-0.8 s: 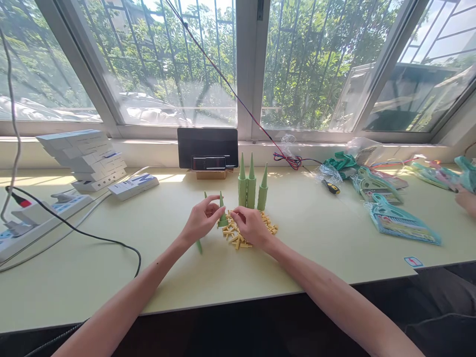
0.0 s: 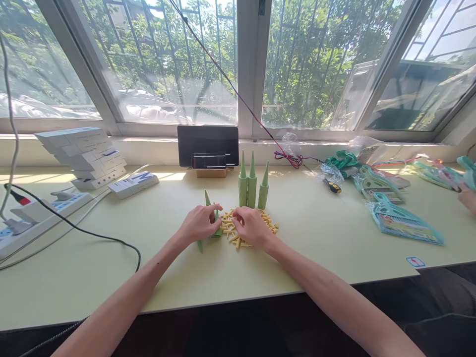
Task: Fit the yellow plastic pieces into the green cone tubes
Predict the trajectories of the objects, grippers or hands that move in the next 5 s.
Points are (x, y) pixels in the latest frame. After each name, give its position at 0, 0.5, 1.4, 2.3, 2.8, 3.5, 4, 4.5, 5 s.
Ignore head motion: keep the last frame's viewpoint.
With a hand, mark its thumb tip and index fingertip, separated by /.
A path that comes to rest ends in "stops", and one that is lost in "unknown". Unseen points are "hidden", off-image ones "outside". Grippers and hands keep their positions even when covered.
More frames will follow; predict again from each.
green cone tube: (217, 222) (213, 231) stops
small yellow plastic piece: (233, 217) (237, 211) (239, 209) (238, 213) (234, 209) stops
left hand: (219, 218)/(223, 213) (219, 212)/(221, 212) (223, 212)/(228, 211) (239, 192)/(242, 196) (216, 205)/(220, 204) (229, 210)/(232, 210) (230, 207)/(232, 209) (230, 208)/(233, 208) (231, 209)/(234, 211)
right hand: (236, 220)/(234, 223) (240, 214)/(237, 216) (241, 212)/(237, 212) (240, 212)/(240, 216) (236, 208)/(235, 213) (238, 208)/(236, 213) (240, 205)/(236, 210) (242, 203)/(239, 209) (239, 206)/(236, 210)

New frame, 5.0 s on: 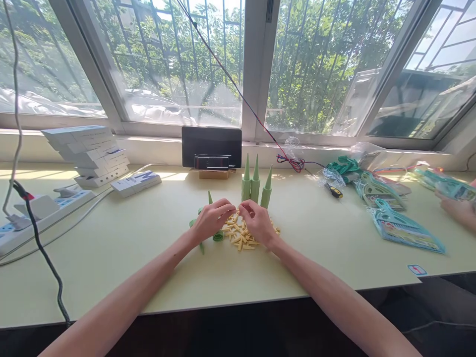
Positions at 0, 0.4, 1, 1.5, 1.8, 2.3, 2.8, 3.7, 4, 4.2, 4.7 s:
green cone tube: (218, 234) (218, 234) (218, 234) (218, 234) (219, 236) (218, 236) (218, 234) (224, 219) (224, 214) (225, 210) (224, 209)
left hand: (234, 211)/(236, 213) (231, 207)/(230, 212) (232, 212)/(216, 223) (236, 219)/(216, 226) (236, 220)/(218, 227) (233, 224)/(219, 228) (232, 224)/(220, 229) (232, 217)/(225, 224) (233, 213)/(227, 221) (232, 208)/(229, 214) (230, 205)/(228, 211)

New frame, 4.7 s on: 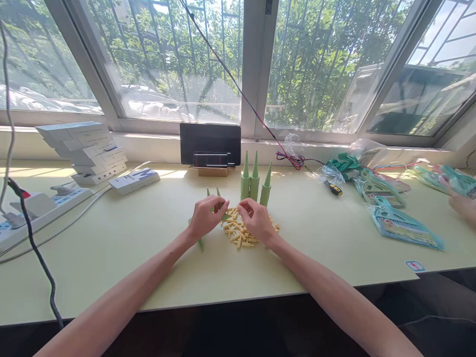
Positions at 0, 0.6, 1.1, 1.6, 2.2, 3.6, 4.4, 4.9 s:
left hand: (228, 203)/(226, 209) (230, 204)/(228, 210) (231, 205)/(228, 210) (232, 206)/(229, 195) (235, 210)/(234, 199) (231, 208)/(232, 202) stops

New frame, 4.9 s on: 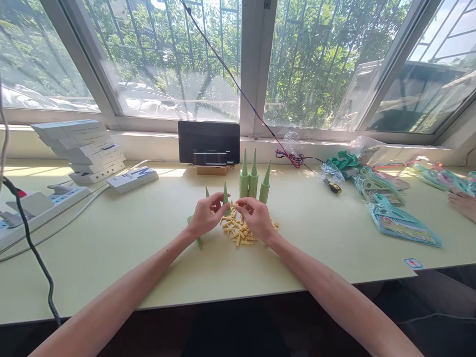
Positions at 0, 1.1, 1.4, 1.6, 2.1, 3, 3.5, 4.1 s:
right hand: (236, 206)/(234, 206) (236, 206)/(236, 207) (236, 206)/(235, 207) (235, 205)/(235, 207) (236, 205)/(236, 210) (236, 203)/(240, 220) (234, 204)/(242, 220) (234, 207)/(237, 213)

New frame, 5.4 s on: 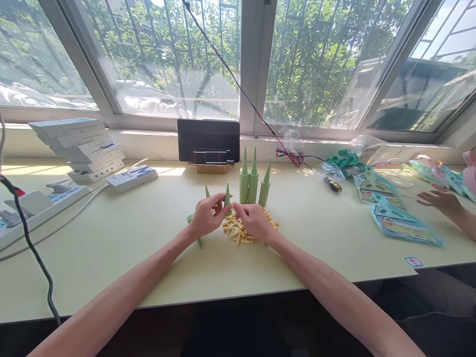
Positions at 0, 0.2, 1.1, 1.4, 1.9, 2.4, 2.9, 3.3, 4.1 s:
right hand: (234, 204)/(240, 222) (233, 205)/(235, 211) (234, 205)/(238, 220) (235, 203)/(238, 221) (233, 206)/(240, 222) (232, 208)/(235, 205) (234, 207)/(236, 213) stops

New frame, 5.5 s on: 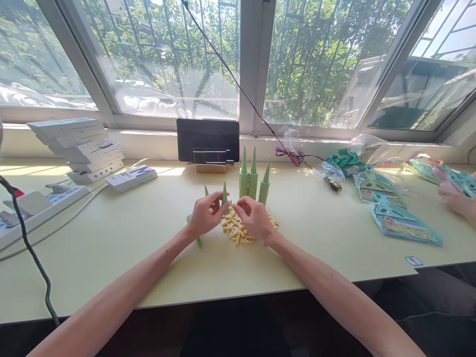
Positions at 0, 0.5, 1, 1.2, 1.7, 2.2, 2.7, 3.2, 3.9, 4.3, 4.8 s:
right hand: (234, 206)/(237, 211) (235, 205)/(242, 215) (235, 204)/(236, 211) (234, 207)/(235, 209) (236, 206)/(238, 214) (235, 204)/(242, 218) (233, 207)/(234, 210) (234, 207)/(235, 212) (235, 206)/(237, 214) (235, 206)/(239, 216) (236, 205)/(242, 219)

